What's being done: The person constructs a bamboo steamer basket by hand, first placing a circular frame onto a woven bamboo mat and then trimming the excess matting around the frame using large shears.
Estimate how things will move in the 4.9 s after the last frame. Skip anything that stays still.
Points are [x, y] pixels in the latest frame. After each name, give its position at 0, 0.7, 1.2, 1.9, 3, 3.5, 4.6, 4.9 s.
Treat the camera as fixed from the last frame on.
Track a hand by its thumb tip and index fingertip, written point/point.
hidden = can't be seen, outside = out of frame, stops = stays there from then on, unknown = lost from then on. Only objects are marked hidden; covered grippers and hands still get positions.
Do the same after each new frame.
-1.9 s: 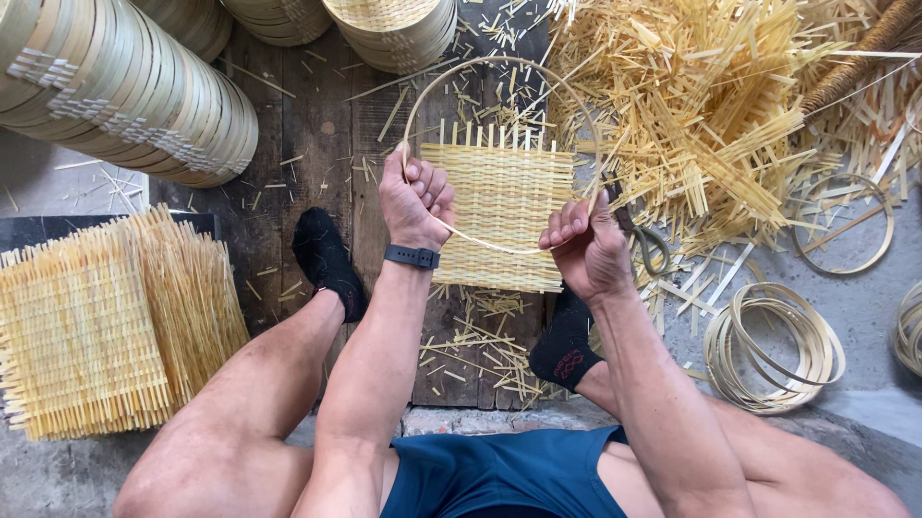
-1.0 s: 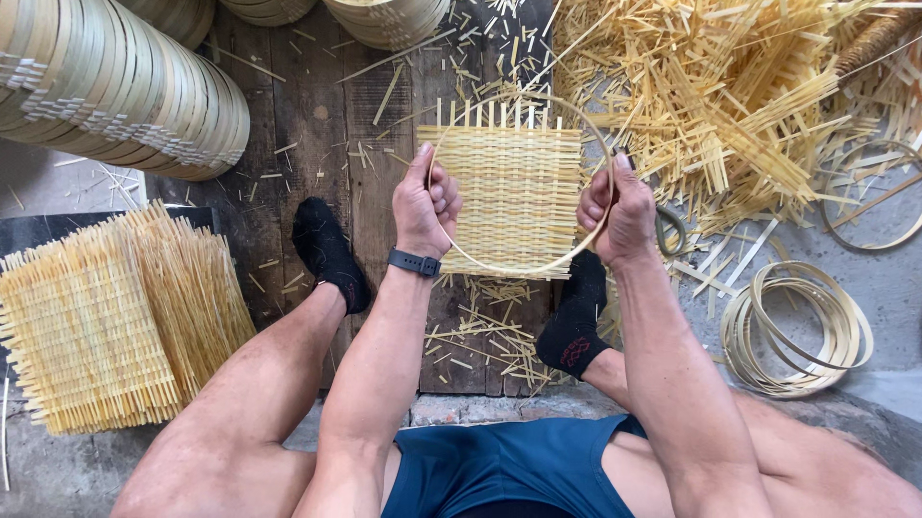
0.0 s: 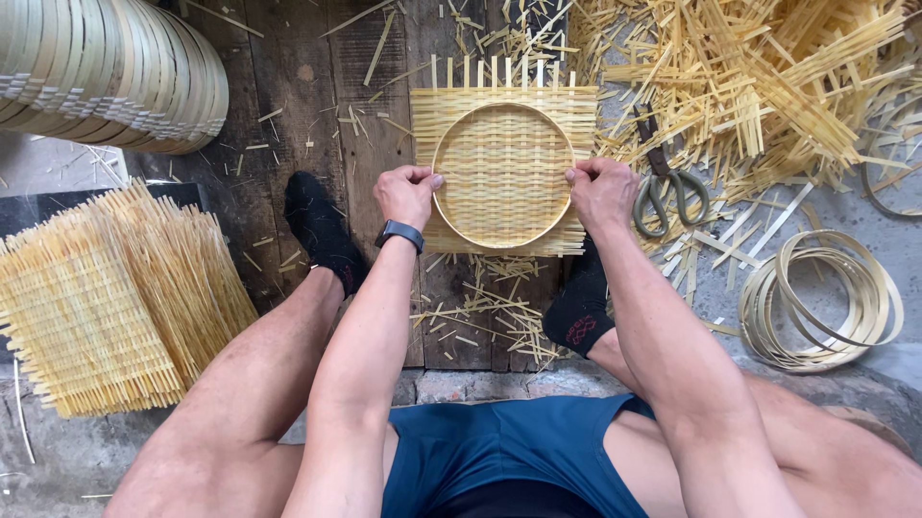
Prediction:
woven bamboo mat: [504, 168] [504, 168] [504, 168] [507, 148] [506, 167] [507, 152] [509, 159] [513, 166]
large metal shears: [661, 174] [661, 174] [661, 174] [661, 174] [661, 174] [646, 192] [612, 185] [590, 180]
left hand: [439, 178]/[426, 170] [436, 174]/[425, 170] [431, 172]/[420, 162] [504, 93]/[506, 96] [474, 219]/[495, 204] [544, 180]/[513, 121] [535, 192]/[509, 127] [538, 194]/[502, 123]
right hand: [572, 170]/[578, 166] [570, 165]/[579, 159] [549, 176]/[565, 151] [496, 167]/[502, 133] [705, 204]/[714, 195] [642, 240]/[653, 223] [588, 208]/[607, 223] [588, 202]/[621, 185]

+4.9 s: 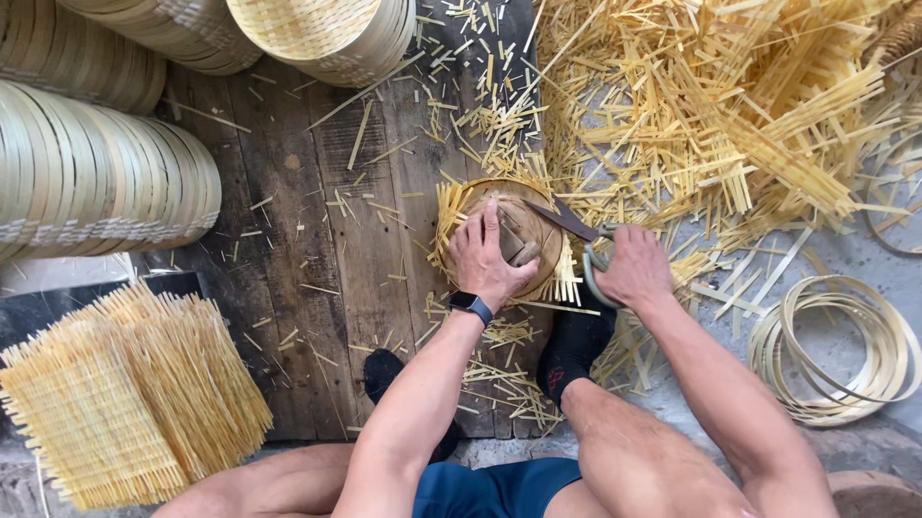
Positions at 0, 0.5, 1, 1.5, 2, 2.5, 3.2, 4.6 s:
round wooden mold with handle: [507, 237] [518, 241] [517, 241] [513, 246] [517, 253] [515, 245] [510, 246] [518, 247]
large metal shears: [588, 237] [595, 226] [603, 224] [601, 228] [584, 227] [580, 219] [590, 222] [582, 230]
left hand: [532, 261]/[489, 199] [528, 275]/[517, 200] [529, 284]/[526, 203] [506, 274]/[524, 206] [493, 274]/[543, 226] [532, 271]/[490, 199] [506, 287]/[520, 205] [499, 291]/[542, 230]
right hand: [587, 260]/[621, 240] [604, 231]/[631, 229] [624, 229]/[639, 225] [610, 234]/[636, 224] [601, 231]/[625, 218] [591, 234]/[626, 221] [607, 227]/[632, 218] [608, 228]/[630, 227]

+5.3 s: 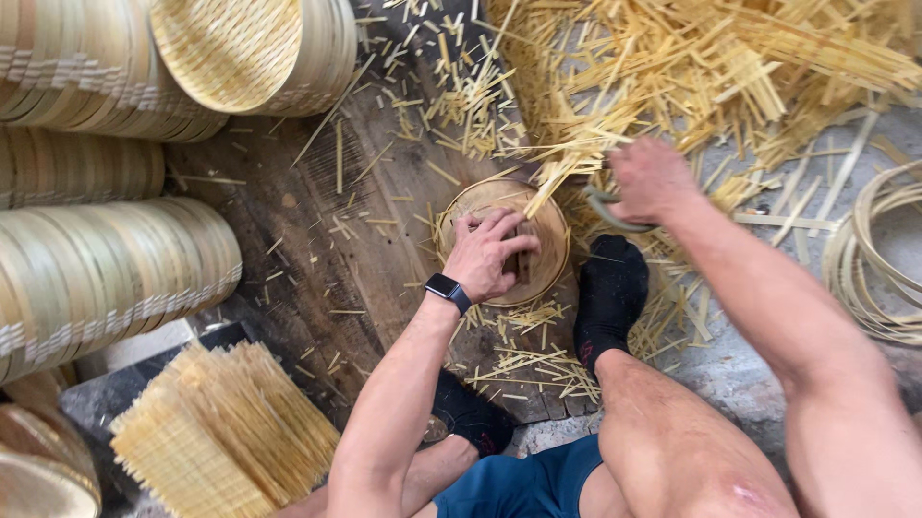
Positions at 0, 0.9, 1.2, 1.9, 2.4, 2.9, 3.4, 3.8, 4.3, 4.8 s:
thin bamboo hoop: [503, 242] [523, 258] [528, 261] [505, 268] [488, 228] [473, 217] [450, 243] [431, 225] [437, 161] [209, 39]
woven bamboo mat: [503, 242] [524, 258] [528, 261] [505, 268] [488, 228] [473, 217] [450, 243] [431, 225] [437, 161] [212, 44]
round wooden mold with handle: [506, 243] [502, 262] [510, 265] [503, 271] [488, 231] [493, 226] [531, 235] [592, 199] [576, 216] [581, 215]
large metal shears: [601, 199] [618, 145] stops
left hand: [507, 276]/[532, 246] [504, 193]/[494, 181] [511, 195]/[503, 185] [441, 255]/[441, 253] [462, 277]/[467, 273] [455, 278]/[447, 258] [391, 228]/[416, 222] [481, 213]/[436, 197] [455, 231]/[464, 207] [266, 102]/[277, 74]
right hand: [596, 203]/[629, 172] [549, 225]/[564, 216] [557, 233]/[559, 230] [551, 246]/[561, 239] [549, 240]/[545, 242] [523, 243]/[548, 202] [556, 230]/[530, 204] [631, 211]/[604, 182] [615, 229]/[596, 196] [619, 226]/[600, 193]

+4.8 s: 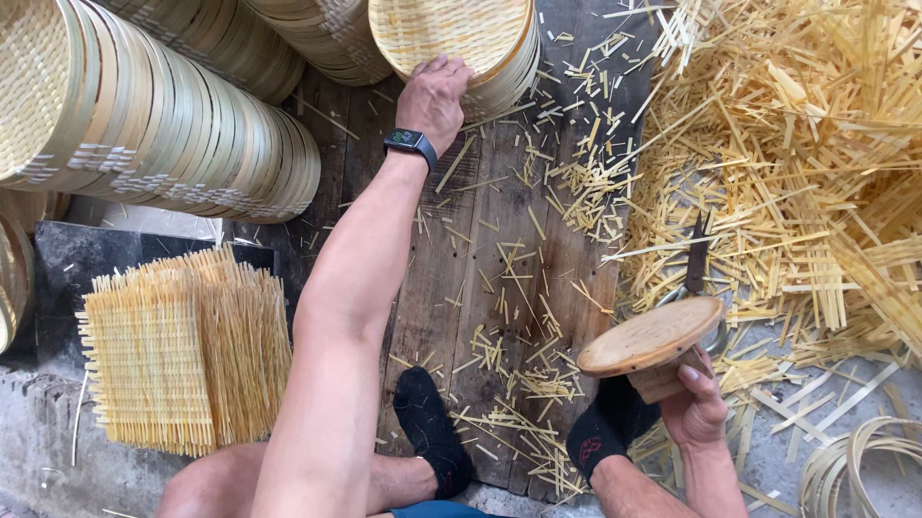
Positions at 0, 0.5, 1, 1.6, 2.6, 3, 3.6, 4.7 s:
thin bamboo hoop: [451, 14] [456, 60] stops
woven bamboo mat: [451, 20] [457, 64] stops
round wooden mold with handle: [653, 341] [636, 338] [554, 291] [576, 285] hidden hidden hidden hidden
woven bamboo mat: [148, 360] [148, 360] [148, 360] [155, 386] [553, 296] [540, 286] [545, 280] [545, 280]
left hand: [446, 87]/[470, 70] [493, 132]/[490, 101] [475, 288]/[470, 257] [211, 398]/[203, 395] [494, 328]/[474, 290] [473, 291]/[468, 280] [454, 263]/[435, 243] [599, 380]/[612, 398]
right hand: [688, 373]/[678, 331] [681, 374]/[652, 325] [616, 319]/[588, 315] [600, 359]/[590, 365] [603, 324]/[608, 304] [602, 321]/[615, 307] outside [641, 449]/[652, 432]

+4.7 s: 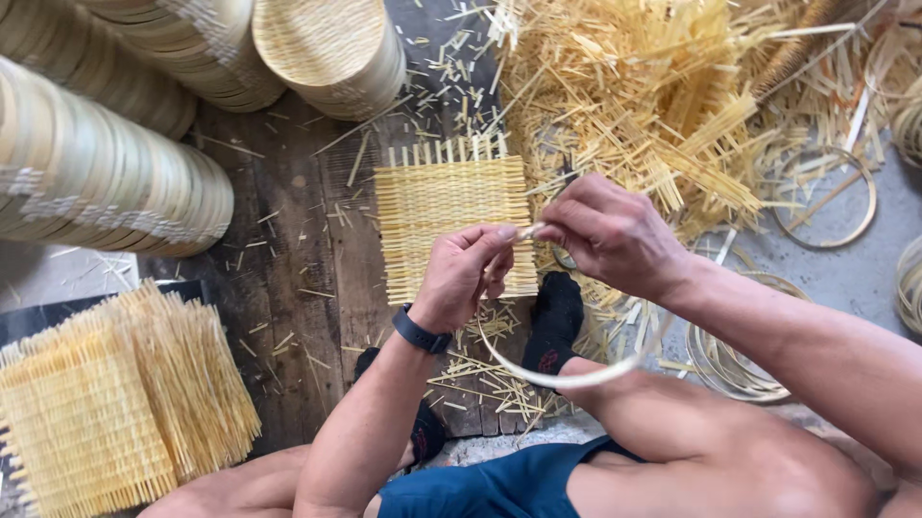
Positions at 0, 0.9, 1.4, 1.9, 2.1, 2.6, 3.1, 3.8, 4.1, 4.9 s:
woven bamboo mat: [452, 224] [452, 224] [452, 224] [452, 224] [452, 224] [452, 224] [452, 224] [468, 209] [461, 206] [459, 235]
thin bamboo hoop: [571, 305] [483, 225] [458, 219] [453, 229] [451, 230] [457, 230] [453, 227] [468, 218] [464, 214] [459, 233]
left hand: [503, 222]/[518, 239] [370, 189]/[395, 198] [378, 195]/[389, 209] [395, 240]/[389, 224] [391, 239]/[389, 230] [399, 235]/[391, 226] [395, 231]/[388, 226] [456, 170]/[453, 168] [454, 165]/[450, 167] [454, 166]/[446, 182]
right hand: [539, 240]/[540, 220] [580, 149]/[551, 180] [532, 191]/[526, 203] [507, 220]/[510, 209] [507, 216]/[511, 207] [514, 216]/[519, 213] [512, 215]/[517, 211] [435, 283]/[429, 242] [446, 250]/[442, 220] [478, 176]/[486, 190]

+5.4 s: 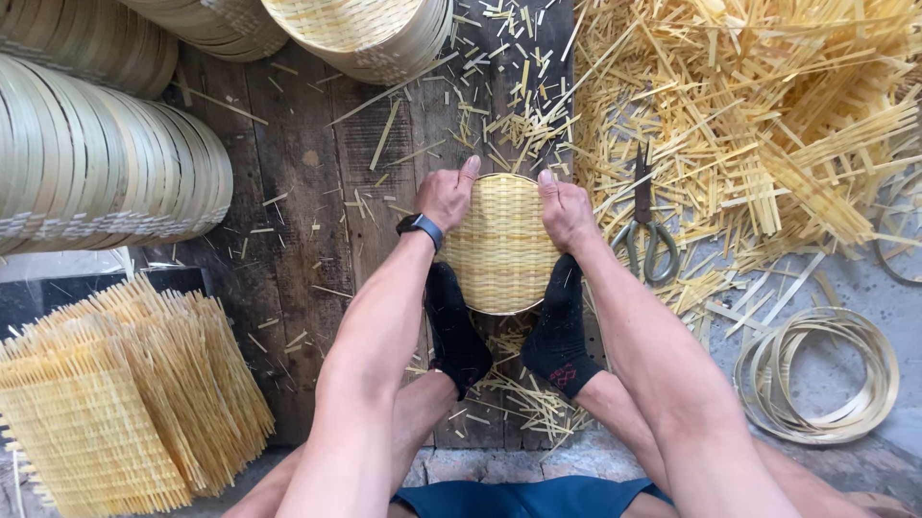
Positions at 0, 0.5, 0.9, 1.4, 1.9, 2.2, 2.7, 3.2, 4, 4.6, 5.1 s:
round wooden mold with handle: hidden hidden [490, 253] [490, 262] [488, 248] [487, 248] [499, 248] [496, 254] [511, 255] [519, 270] [516, 267]
large metal shears: [643, 217] [643, 217] [628, 219] [631, 266] [607, 280] [615, 252] [650, 255] [613, 254] [599, 247] [588, 242] [597, 241]
woven bamboo mat: [500, 243] [487, 233] [489, 254] [491, 257] [487, 247] [486, 245] [498, 247] [494, 255] [509, 257] [516, 270] [515, 263]
thin bamboo hoop: [500, 243] [486, 228] [487, 255] [490, 264] [488, 250] [487, 248] [496, 249] [494, 256] [508, 256] [514, 271] [514, 267]
left hand: [472, 160]/[461, 200] [483, 209]/[455, 200] [476, 319]/[474, 296] [503, 285]/[509, 224] [511, 274]/[505, 219] [511, 285]/[521, 226] [524, 276]/[516, 230] [518, 284]/[521, 250] [537, 283]/[511, 215] [524, 305]/[540, 236] [522, 299]/[526, 227]
right hand: [543, 173]/[546, 202] [772, 198]/[782, 199] [615, 269]/[649, 245] [623, 303]/[632, 290] [572, 288]/[579, 292] [584, 282]/[600, 291] [621, 274]/[625, 279] [587, 281]/[597, 294] [602, 255]/[630, 247] [607, 252]/[620, 242] [616, 244]/[628, 242]

